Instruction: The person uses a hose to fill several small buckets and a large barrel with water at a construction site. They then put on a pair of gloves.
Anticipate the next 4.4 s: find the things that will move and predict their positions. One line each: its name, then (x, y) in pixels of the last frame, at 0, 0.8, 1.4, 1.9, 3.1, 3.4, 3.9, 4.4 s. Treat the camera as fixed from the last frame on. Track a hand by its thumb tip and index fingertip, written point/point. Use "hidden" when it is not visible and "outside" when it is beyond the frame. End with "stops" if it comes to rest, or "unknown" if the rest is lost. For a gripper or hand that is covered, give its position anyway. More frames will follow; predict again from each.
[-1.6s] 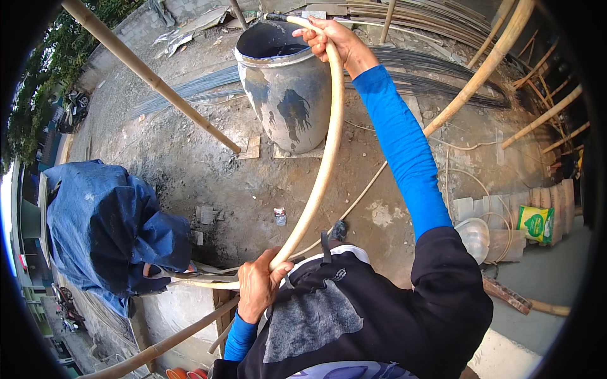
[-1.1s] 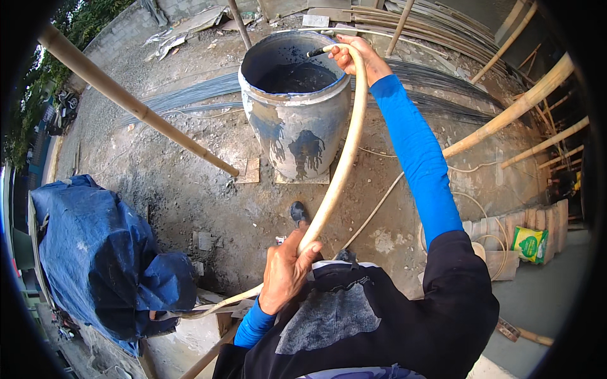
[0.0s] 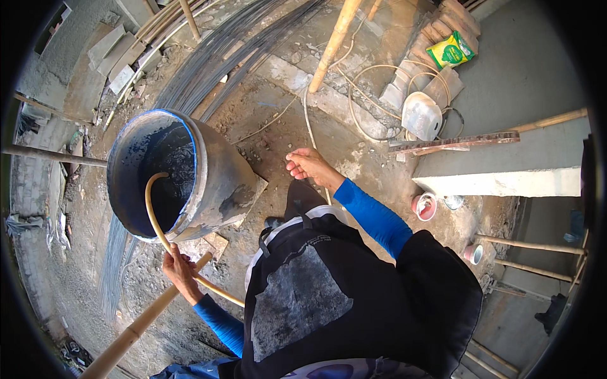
long cream-yellow hose: (204, 281) (199, 252) (206, 235) (206, 233) (209, 220) (207, 228) (201, 234) (198, 210)
left hand: (171, 243)/(181, 252) (235, 264)/(234, 260) (113, 188)/(126, 183) (129, 174)/(141, 174) (168, 175)/(176, 181) (169, 180)/(172, 186) (144, 188)/(161, 187) (140, 163)/(154, 160)
right hand: (286, 155)/(286, 160) (138, 201)/(143, 199) (140, 213)/(140, 213) (149, 195)/(153, 214) (154, 207)/(155, 203) (161, 199)/(168, 192) (155, 190)/(175, 193) (161, 193)/(177, 198)

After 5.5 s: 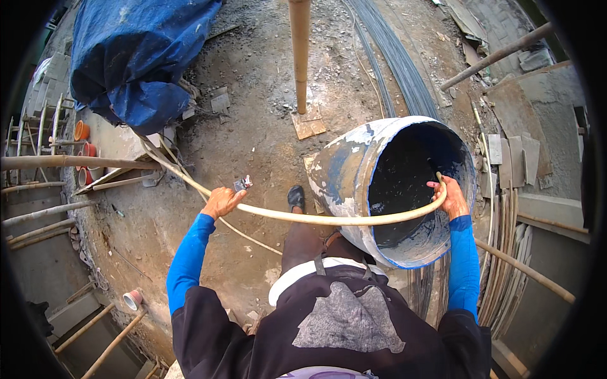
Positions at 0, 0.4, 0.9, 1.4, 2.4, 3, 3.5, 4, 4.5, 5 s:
long cream-yellow hose: (303, 219) (346, 303) (407, 235) (326, 206) (325, 210) (318, 215) (309, 230) (285, 234) (300, 224) (369, 336)
left hand: (243, 193)/(228, 206) (323, 323)/(280, 325) (409, 248)/(356, 255) (445, 213)/(423, 208) (404, 186)/(382, 176) (397, 186)/(377, 174) (396, 194)/(386, 182) (398, 206)/(386, 179) (259, 208)/(255, 225) (354, 341)/(343, 349)
right hand: (441, 175)/(430, 181) (420, 164)/(418, 169) (452, 139)/(436, 140) (486, 177)/(476, 168) (412, 259)/(417, 254) (388, 258)/(381, 259) (397, 269)/(399, 271) (422, 150)/(406, 157) (433, 145)/(423, 153) (413, 150)/(406, 161)

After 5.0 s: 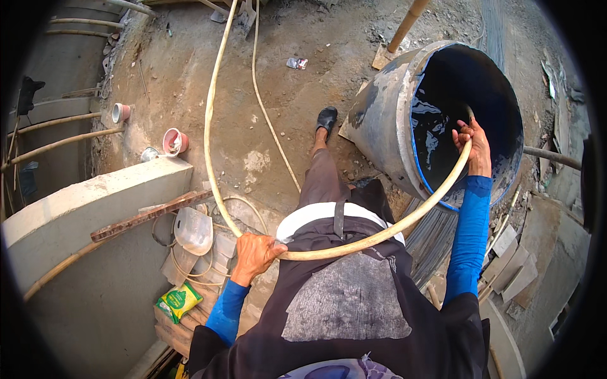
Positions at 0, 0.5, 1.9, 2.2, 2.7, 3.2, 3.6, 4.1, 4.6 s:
long cream-yellow hose: (303, 256) (352, 234) outside outside outside outside outside (409, 5) (508, 30)
left hand: (286, 243)/(263, 250) (338, 252)/(285, 234) (471, 254)/(473, 235) (286, 7)/(318, 16) outside outside outside outside/(421, 9) (545, 74)/(543, 96)
right hand: (473, 115)/(461, 121) (484, 125)/(480, 132) outside outside (304, 5)/(311, 13) (327, 18)/(336, 32) (343, 29)/(350, 26) (413, 63)/(411, 64) (534, 147)/(524, 130)

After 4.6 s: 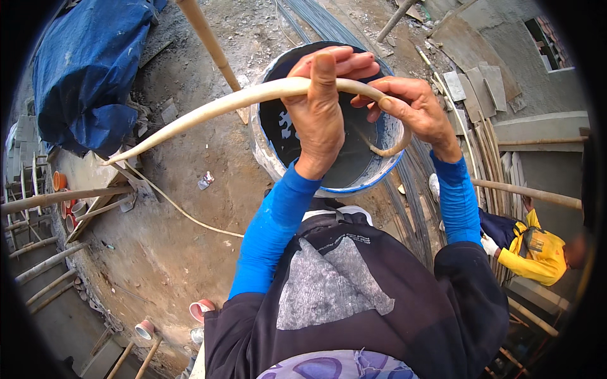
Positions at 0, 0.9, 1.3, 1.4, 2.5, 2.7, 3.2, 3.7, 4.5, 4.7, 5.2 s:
long cream-yellow hose: (261, 93) (240, 156) (245, 128) (246, 138) (246, 178) stops
left hand: (320, 59)/(343, 53) (195, 148)/(218, 139) (206, 115)/(227, 118) (211, 128)/(229, 134) (180, 215)/(201, 182) (171, 166)/(196, 134) (185, 83)/(217, 64) (203, 74)/(218, 79) (211, 102)/(220, 100) (197, 107)/(202, 104) (163, 165)/(154, 160)
right hand: (378, 101)/(360, 94) (287, 165)/(286, 153) (288, 141)/(287, 132) (291, 152)/(291, 143) (337, 115)/(331, 122) (330, 106)/(320, 112) (181, 77)/(203, 71) (334, 76)/(327, 86) (221, 121)/(222, 119) (205, 125)/(203, 118) (297, 84)/(293, 80)

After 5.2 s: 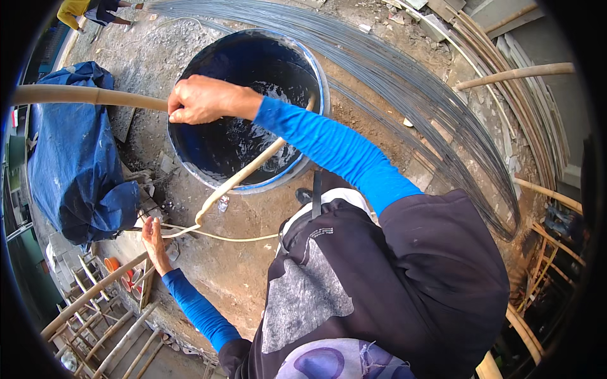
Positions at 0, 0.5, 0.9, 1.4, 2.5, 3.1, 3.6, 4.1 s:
left hand: (156, 220)/(151, 219) (254, 264)/(251, 259) (269, 234)/(265, 226) (270, 244)/(264, 242) (324, 170)/(317, 170) (375, 90)/(365, 88) (340, 22)/(331, 23) (277, 21)/(273, 31)
right hand: (173, 122)/(176, 117) (375, 195)/(374, 200) (370, 210)/(372, 209) (377, 172)/(378, 172) (388, 147)/(388, 149) (407, 139)/(407, 148) (404, 62)/(412, 70) outside

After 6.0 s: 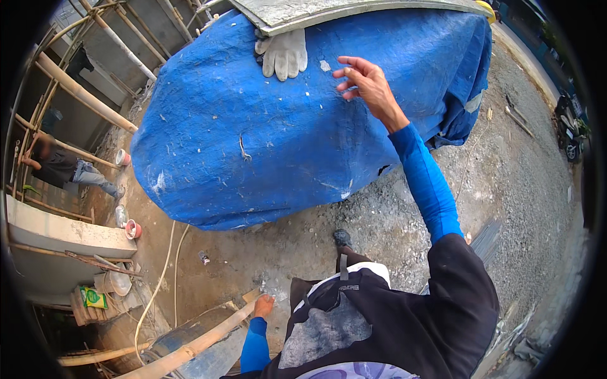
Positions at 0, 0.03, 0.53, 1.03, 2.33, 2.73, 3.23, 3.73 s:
white work glove: (284, 52) (284, 52) (282, 54) (335, 50) (289, 210) (275, 228) (289, 242) (273, 243)
left hand: (277, 297)/(270, 291) (273, 290)/(267, 286) (302, 262)/(296, 256) (296, 254)/(291, 248) (288, 211)/(288, 214) (275, 225)/(280, 227) (283, 238)/(289, 240) (287, 249)/(271, 250)
right hand: (346, 92)/(341, 83) (340, 69)/(335, 59) (308, 19)/(306, 17) (380, 36)/(375, 34) (301, 214)/(295, 209) (280, 227)/(274, 229) (301, 229)/(293, 233) (284, 234)/(285, 239)

